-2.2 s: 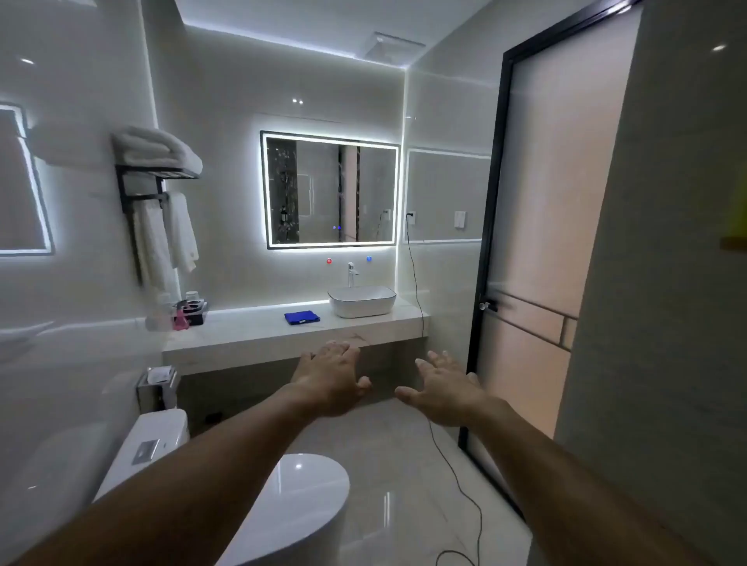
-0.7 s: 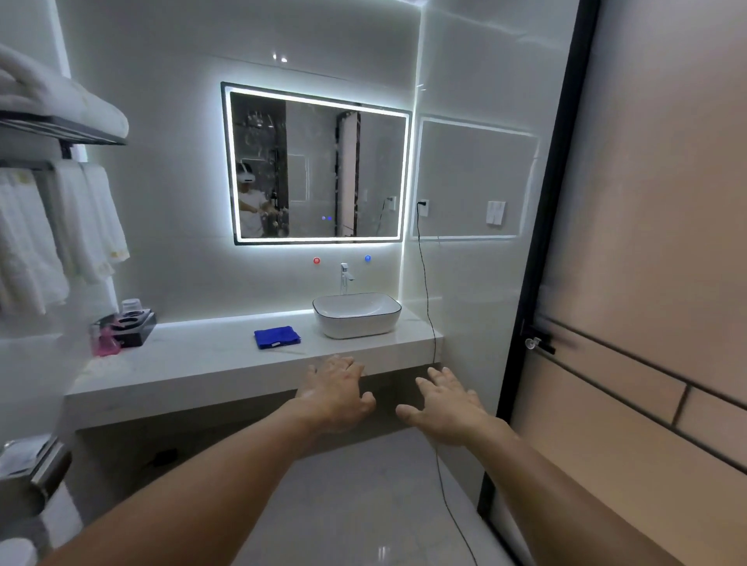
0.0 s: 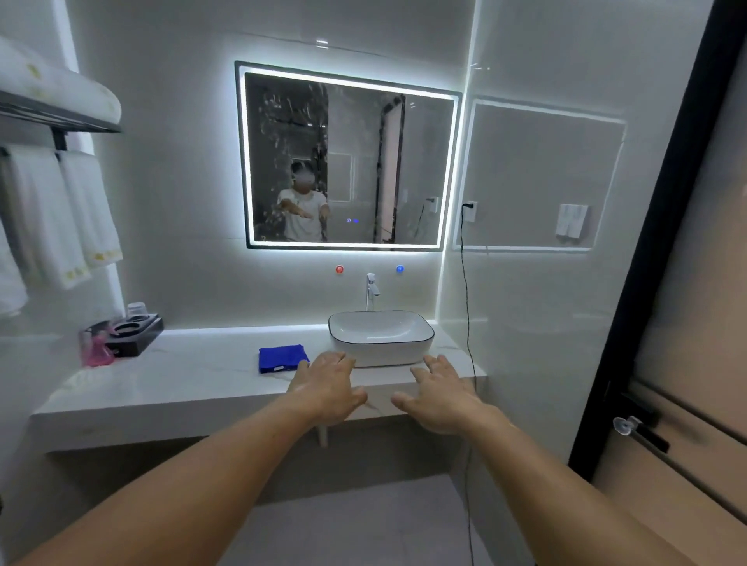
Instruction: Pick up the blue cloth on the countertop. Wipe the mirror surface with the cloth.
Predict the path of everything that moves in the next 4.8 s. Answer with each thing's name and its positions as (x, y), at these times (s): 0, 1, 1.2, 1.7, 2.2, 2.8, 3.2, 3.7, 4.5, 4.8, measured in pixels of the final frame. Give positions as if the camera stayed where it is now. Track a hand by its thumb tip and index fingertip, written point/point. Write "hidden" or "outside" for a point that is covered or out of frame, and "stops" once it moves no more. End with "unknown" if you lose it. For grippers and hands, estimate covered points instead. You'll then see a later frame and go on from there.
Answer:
blue cloth: (282, 358) (282, 358) (282, 358) (282, 358) (282, 358) (284, 357) (276, 344) (254, 264) (257, 235) (253, 233)
left hand: (364, 388)/(355, 354) (310, 298)/(301, 287) (302, 294)/(292, 284) (274, 297)/(267, 291) (274, 329)/(269, 326) (273, 351)/(269, 353) (267, 340)/(264, 340) (251, 269)/(247, 264) (249, 235)/(245, 231) (248, 231)/(245, 229)
right hand: (391, 393)/(414, 360) (323, 300)/(330, 290) (313, 295)/(318, 286) (280, 298)/(287, 291) (283, 329)/(289, 326) (289, 349)/(290, 349) (283, 339)/(286, 340) (271, 264)/(274, 265) (249, 252)/(260, 235) (243, 244)/(259, 233)

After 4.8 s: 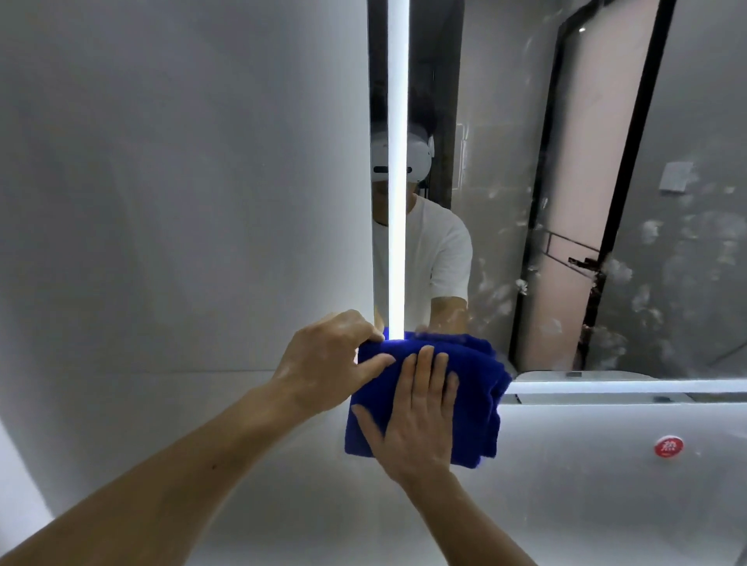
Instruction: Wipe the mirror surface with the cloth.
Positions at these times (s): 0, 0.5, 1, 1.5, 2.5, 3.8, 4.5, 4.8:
blue cloth: (425, 399) (429, 341) (435, 289) (447, 362) (470, 244) outside (481, 136) outside
left hand: (387, 353)/(375, 344) (346, 304)/(337, 253) (339, 271)/(323, 217) (352, 274)/(329, 217) (366, 203)/(338, 138) outside outside outside
right hand: (366, 394)/(418, 348) (372, 334)/(397, 284) (362, 297)/(376, 239) (395, 378)/(382, 333) (403, 244)/(424, 182) outside (379, 179)/(418, 108) outside

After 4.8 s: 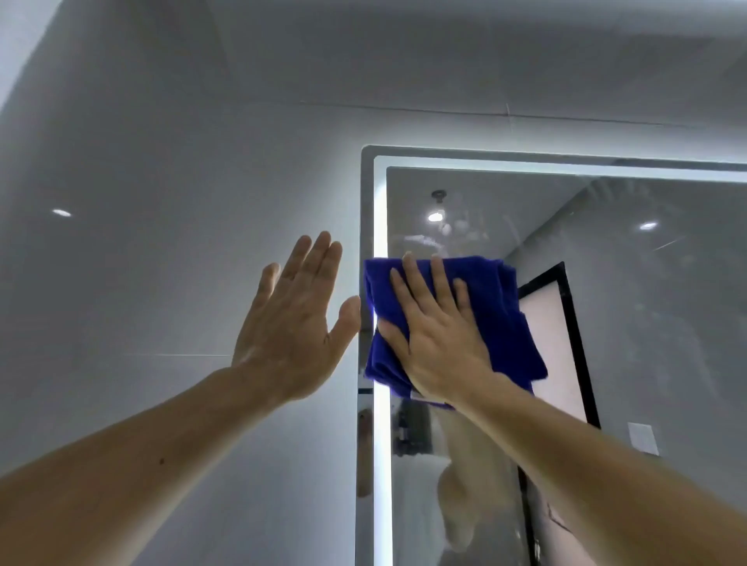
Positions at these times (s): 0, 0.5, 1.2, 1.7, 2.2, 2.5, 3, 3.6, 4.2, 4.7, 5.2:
blue cloth: (452, 329) (433, 236) (431, 189) (435, 263) (450, 186) (429, 187) (426, 278) (441, 495) outside outside outside
left hand: (355, 294)/(337, 230) (341, 247)/(322, 193) (370, 215)/(349, 171) (358, 217)/(339, 168) (350, 203)/(329, 159) (362, 218)/(343, 173) (345, 293)/(329, 238) (346, 465)/(324, 395) outside outside outside/(393, 540)
right hand: (388, 317)/(398, 264) (357, 229)/(392, 177) (381, 165)/(395, 130) (373, 263)/(378, 211) (392, 159)/(409, 124) (367, 182)/(374, 137) (361, 285)/(359, 236) (361, 499)/(373, 427) outside outside outside

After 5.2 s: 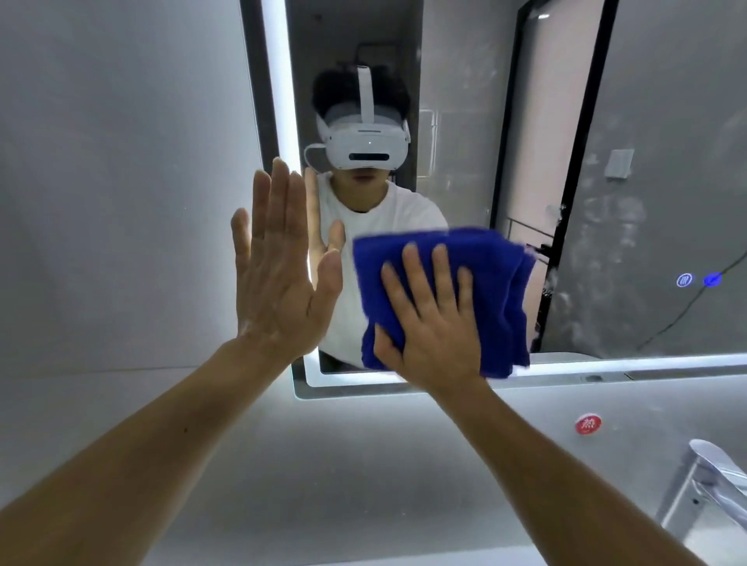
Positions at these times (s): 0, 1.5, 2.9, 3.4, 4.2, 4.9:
blue cloth: (444, 303) (487, 35) (475, 175) outside outside outside
left hand: (336, 234)/(294, 168) (323, 60)/outside outside outside outside outside
right hand: (381, 317)/(393, 262) (412, 10)/outside (401, 182)/(416, 107) outside outside outside

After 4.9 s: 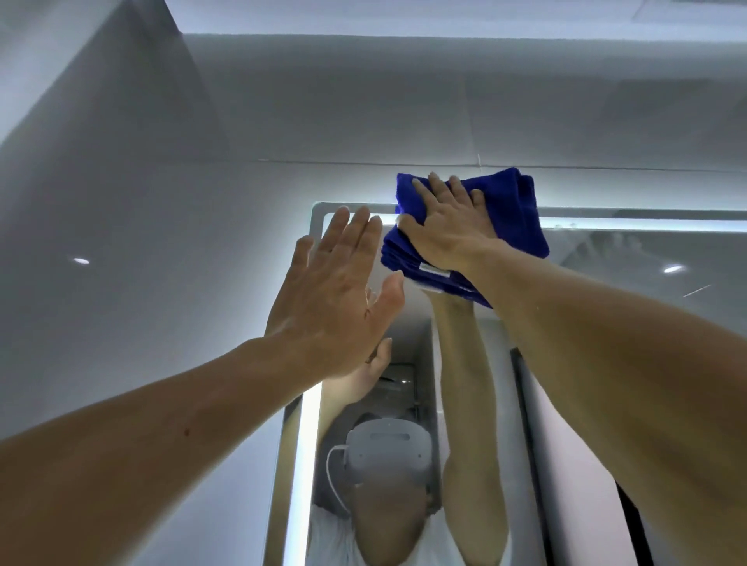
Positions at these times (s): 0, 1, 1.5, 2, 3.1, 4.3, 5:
blue cloth: (466, 232) (471, 294) (492, 448) outside outside outside outside
left hand: (394, 271)/(374, 207) (384, 325)/(364, 257) (374, 478)/(349, 383) outside outside outside outside
right hand: (404, 213)/(416, 178) (400, 287)/(414, 235) (408, 447)/(419, 374) outside outside outside outside

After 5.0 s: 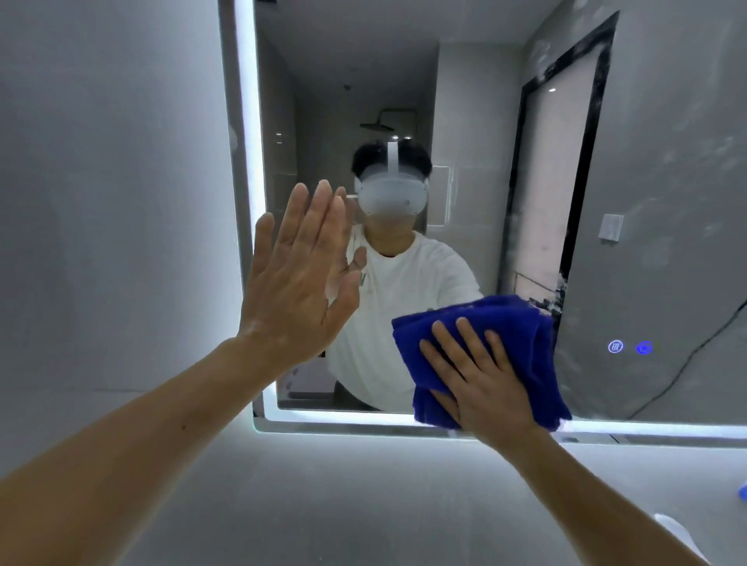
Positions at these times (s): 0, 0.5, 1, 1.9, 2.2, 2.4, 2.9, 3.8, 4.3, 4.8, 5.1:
blue cloth: (480, 365) (469, 306) (484, 161) (486, 153) outside outside (494, 38) outside outside outside (505, 58)
left hand: (356, 259)/(338, 191) (378, 225)/(361, 150) (372, 159)/(349, 89) (387, 38)/outside outside outside outside outside outside outside outside
right hand: (435, 376)/(427, 332) (408, 308)/(423, 254) (420, 158)/(437, 96) (421, 148)/(434, 90) outside outside (420, 26)/outside outside outside outside (431, 60)/outside

